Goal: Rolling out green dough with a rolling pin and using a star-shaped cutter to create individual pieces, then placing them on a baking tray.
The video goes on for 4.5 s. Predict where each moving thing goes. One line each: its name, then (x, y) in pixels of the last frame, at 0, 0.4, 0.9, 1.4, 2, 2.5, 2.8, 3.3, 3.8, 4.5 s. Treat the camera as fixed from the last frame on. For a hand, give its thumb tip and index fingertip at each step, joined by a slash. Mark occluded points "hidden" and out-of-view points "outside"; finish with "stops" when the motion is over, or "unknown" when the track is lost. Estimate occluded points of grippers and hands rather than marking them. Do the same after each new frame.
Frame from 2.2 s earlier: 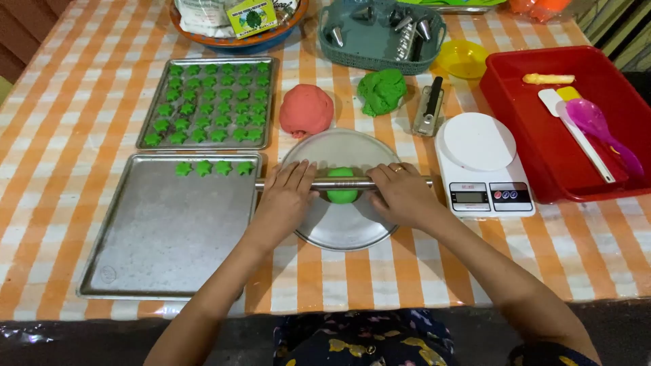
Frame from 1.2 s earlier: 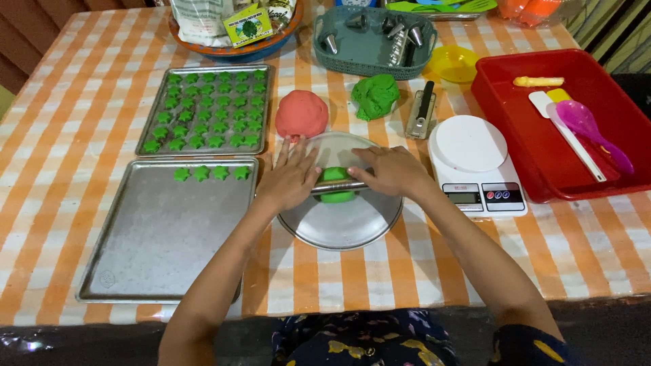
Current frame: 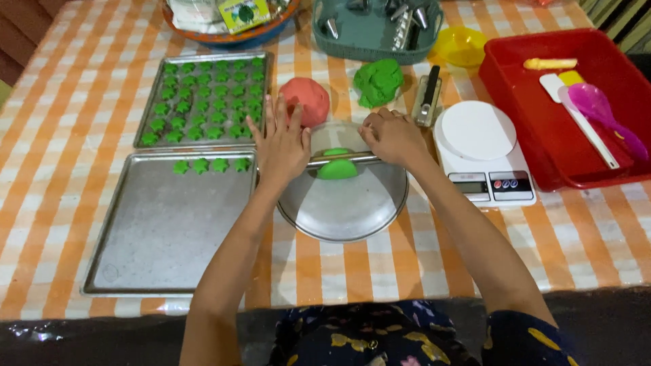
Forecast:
steel rolling pin: (340, 159) (341, 171) (343, 190) (345, 213) (344, 168) (344, 173) (343, 175) (341, 180) (339, 131) (368, 108)
small smooth piece of green dough: (337, 164) (338, 171) (339, 186) (345, 212) (339, 168) (342, 174) (346, 177) (347, 179) (340, 186) (347, 163)
left hand: (308, 126)/(300, 106) (315, 151)/(307, 132) (323, 185)/(308, 157) (322, 227)/(313, 193) (304, 182)/(310, 161) (313, 190)/(331, 153) (339, 191)/(347, 166) (347, 198)/(349, 182) (344, 224)/(354, 217) (345, 171)/(348, 167)
right hand: (365, 128)/(366, 128) (363, 152)/(365, 144) (367, 184)/(369, 166) (377, 215)/(376, 193) (373, 179)/(380, 161) (374, 177)/(374, 162) (375, 177)/(372, 164) (379, 182)/(372, 170) (377, 158)/(372, 164) (394, 139)/(387, 154)

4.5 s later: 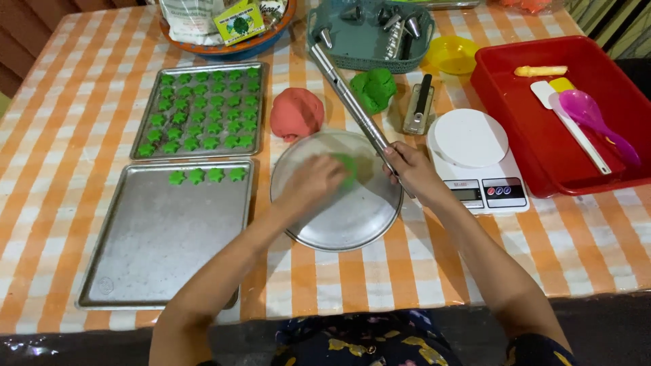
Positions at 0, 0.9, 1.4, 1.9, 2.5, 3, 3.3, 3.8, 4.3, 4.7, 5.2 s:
steel rolling pin: (361, 117) (340, 148) (333, 170) (332, 178) (340, 198) (342, 207) (337, 187) (333, 169) (334, 153) (333, 155) (336, 179)
small smooth piece of green dough: (342, 171) (336, 181) (333, 184) (333, 183) (334, 188) (334, 191) (334, 191) (334, 187) (335, 185) (335, 186) (338, 211)
round metal plate: (337, 190) (337, 190) (337, 190) (337, 190) (337, 190) (337, 190) (337, 190) (337, 190) (337, 190) (337, 190) (338, 213)
left hand: (339, 179)/(343, 175) (338, 200)/(338, 183) (305, 142)/(302, 141) (307, 144)/(299, 127) (314, 186)/(304, 162) (320, 209)/(306, 181) (316, 159)/(306, 135) (293, 124)/(283, 98) (278, 87)/(281, 72) (294, 103)/(300, 93) (307, 128)/(311, 125)
right hand: (387, 147)/(380, 162) (373, 169)/(373, 160) (360, 144)/(361, 143) (343, 148)/(347, 125) (354, 199)/(357, 171) (362, 209)/(358, 180) (349, 161)/(357, 126) (352, 119)/(364, 86) (360, 89)/(365, 70) (355, 105)/(354, 103) (357, 129)/(362, 134)

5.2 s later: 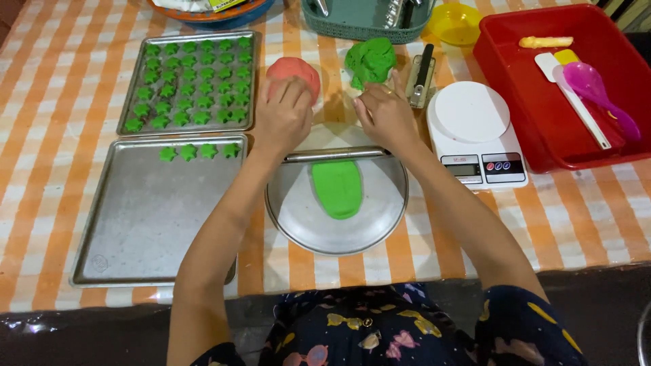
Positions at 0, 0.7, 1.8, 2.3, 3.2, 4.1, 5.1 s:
steel rolling pin: (335, 155) (336, 131) (337, 147) (339, 154) (342, 167) (347, 188) (349, 212)
small smooth piece of green dough: (337, 187) (336, 163) (337, 164) stops
round metal plate: (337, 189) (337, 165) stops
left hand: (304, 99)/(308, 96) (305, 171)/(303, 124) (308, 222)/(300, 145) (306, 221)/(296, 151) (308, 230)/(300, 163) (307, 226)/(307, 188) (339, 143)/(335, 138)
right hand: (356, 101)/(362, 107) (372, 140)/(364, 120) (376, 211)/(368, 141) (376, 209)/(370, 143) (382, 219)/(371, 157) (385, 212)/(386, 180) (405, 201)/(393, 192)

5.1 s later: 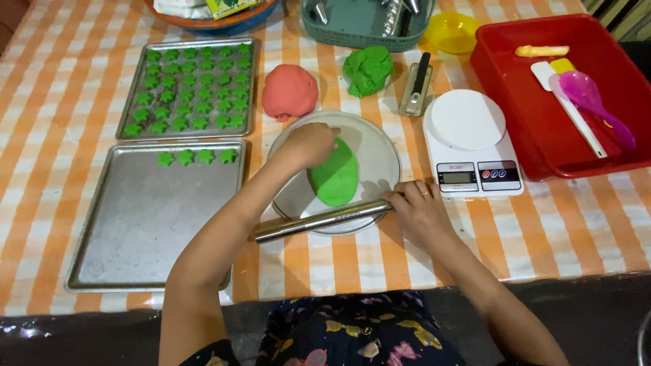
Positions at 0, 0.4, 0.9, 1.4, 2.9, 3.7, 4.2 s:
steel rolling pin: (344, 216) (345, 216) (344, 216) (346, 220) (340, 165) (339, 135) (340, 148)
small smooth piece of green dough: (334, 172) (334, 172) (338, 168) (332, 156) stops
left hand: (334, 147)/(330, 142) (335, 148)/(333, 137) (338, 143)/(340, 136) (330, 179)/(336, 172) (323, 138)/(309, 110) (286, 65)/(286, 61) (300, 102)/(294, 85)
right hand: (399, 205)/(388, 195) (397, 204)/(383, 198) (399, 204)/(381, 196) (399, 208)/(379, 197) (331, 138)/(345, 106) (350, 60)/(351, 64) (338, 105)/(345, 90)

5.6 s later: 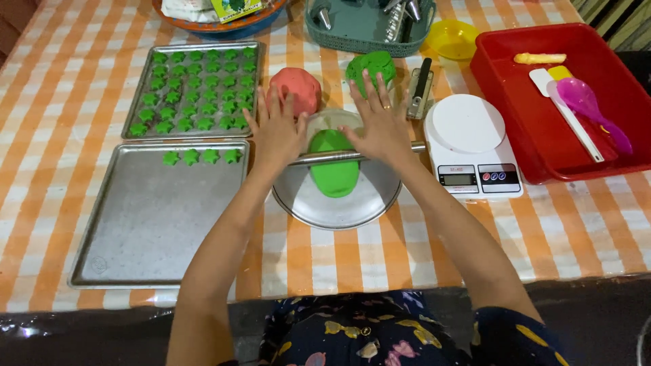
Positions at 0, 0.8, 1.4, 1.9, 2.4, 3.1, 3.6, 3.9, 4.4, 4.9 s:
steel rolling pin: (344, 156) (343, 132) (344, 149) (349, 170) (351, 190) (367, 203) (551, 98) (565, 130) stops
small smooth piece of green dough: (334, 163) (337, 164) (335, 162) (335, 164) (336, 166) (337, 166) (335, 168) (335, 168) (337, 165) (359, 93)
left hand: (305, 114)/(291, 95) (285, 61)/(286, 57) (307, 105)/(298, 84) (318, 152)/(310, 133) (322, 198)/(311, 166) (334, 144)/(336, 126) (338, 147)/(339, 130) (339, 144)/(335, 135) (341, 138)/(342, 131) (343, 89)/(348, 91)
right hand: (338, 125)/(350, 82) (345, 86)/(355, 58) (343, 127)/(350, 101) (350, 173)/(357, 146) (386, 204)/(363, 176) (392, 209)/(377, 195) (569, 138)/(578, 111) (563, 141)/(569, 124) (569, 138)/(571, 123) (570, 133)/(570, 125)

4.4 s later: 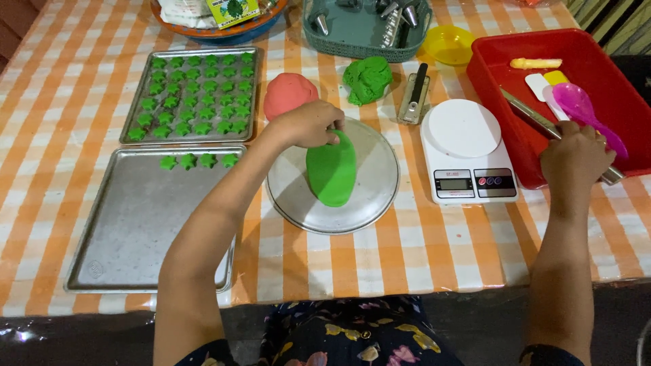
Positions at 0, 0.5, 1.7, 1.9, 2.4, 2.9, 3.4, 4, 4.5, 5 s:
steel rolling pin: (558, 134) (560, 135) (569, 114) stops
small smooth piece of green dough: (332, 169) (351, 99) (334, 151) (328, 149) (328, 171) stops
metal cutter with black handle: (414, 96) (414, 96) (424, 80) (417, 77) (351, 148) (340, 160) (338, 161) (341, 167) stops
left hand: (337, 142)/(338, 136) (337, 94)/(342, 96) (367, 168)/(356, 140) (379, 172)/(363, 138) (314, 109)/(314, 99) (335, 103)/(341, 99) (360, 99)/(367, 97) (357, 120)/(374, 114) (345, 123)/(371, 113) (346, 126)/(371, 115)
right hand: (563, 142)/(566, 127) (564, 137)/(564, 129) (431, 64)/(447, 51) (426, 65)/(434, 46) (353, 133)/(349, 121) (340, 147)/(340, 133) (357, 170)/(338, 167) (351, 166)/(340, 168) (347, 170)/(335, 173) (356, 171)/(337, 172)

